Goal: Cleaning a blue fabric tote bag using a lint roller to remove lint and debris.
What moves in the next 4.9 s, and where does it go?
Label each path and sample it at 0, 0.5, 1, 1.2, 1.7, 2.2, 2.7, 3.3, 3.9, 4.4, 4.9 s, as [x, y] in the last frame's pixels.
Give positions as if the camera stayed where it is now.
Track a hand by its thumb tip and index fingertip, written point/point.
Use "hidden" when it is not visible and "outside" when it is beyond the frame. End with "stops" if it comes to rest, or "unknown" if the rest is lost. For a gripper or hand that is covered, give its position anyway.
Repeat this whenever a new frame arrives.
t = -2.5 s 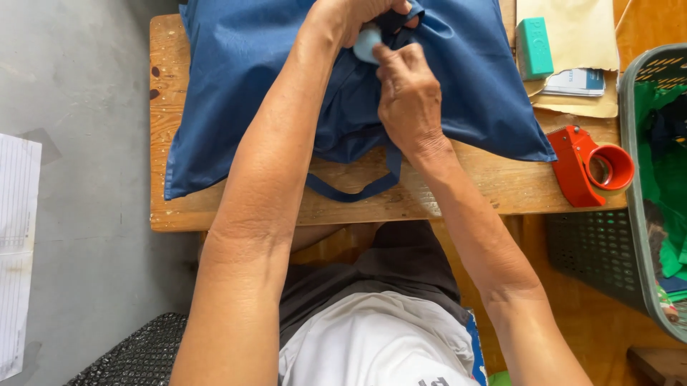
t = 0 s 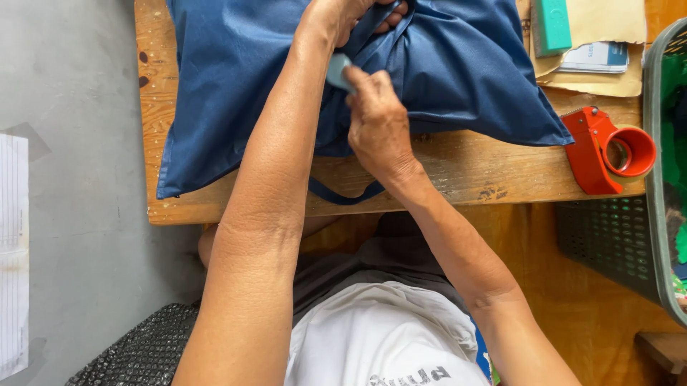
blue fabric tote bag: hidden [353, 62] [340, 49] [360, 60] [370, 58] [376, 41] [371, 69] [376, 68] [367, 81] stops
small light blue cleaning brush: [342, 75] [463, 145] [496, 144] [424, 239] [445, 179] [416, 173] [355, 214] [317, 234] [354, 203] [389, 185] [380, 191]
right hand: [352, 104]/[342, 79] [461, 163]/[475, 140] [476, 156]/[487, 161] [413, 247]/[422, 246] [413, 185]/[442, 168] [400, 181]/[432, 166] [359, 228]/[355, 210] [336, 239]/[321, 226] [361, 214]/[352, 198] [391, 196]/[389, 176] [383, 206]/[380, 188]

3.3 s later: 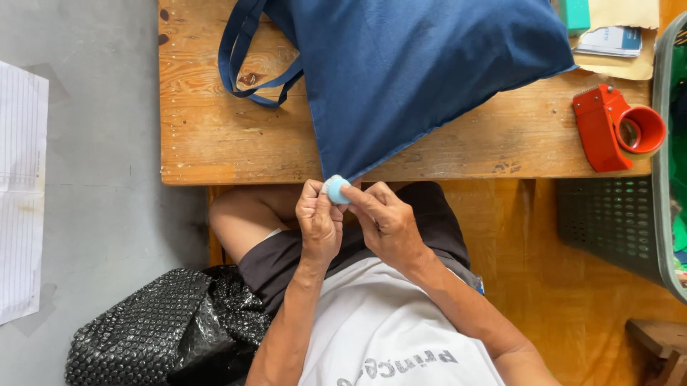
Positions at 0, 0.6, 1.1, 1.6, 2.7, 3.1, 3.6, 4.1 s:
blue fabric tote bag: [408, 32] [402, 40] [399, 46] [397, 46] [386, 47] [385, 47] [375, 47] [373, 50]
small light blue cleaning brush: [341, 192] [379, 163] [414, 148] [405, 153] [386, 159] [398, 153] [427, 149] [425, 149]
left hand: [325, 188]/[331, 197] [331, 175]/[330, 181] [336, 175]/[329, 178] [352, 167]/[365, 163] [354, 163]/[363, 165] [368, 149]/[381, 149] [356, 158]/[371, 162] [377, 153]/[386, 160]
right hand: [359, 199]/[347, 183] [385, 175]/[379, 157] [414, 160]/[415, 138] [406, 169]/[406, 149] [392, 173]/[392, 152] [398, 166]/[403, 144] [422, 162]/[427, 141] [419, 164]/[426, 143]

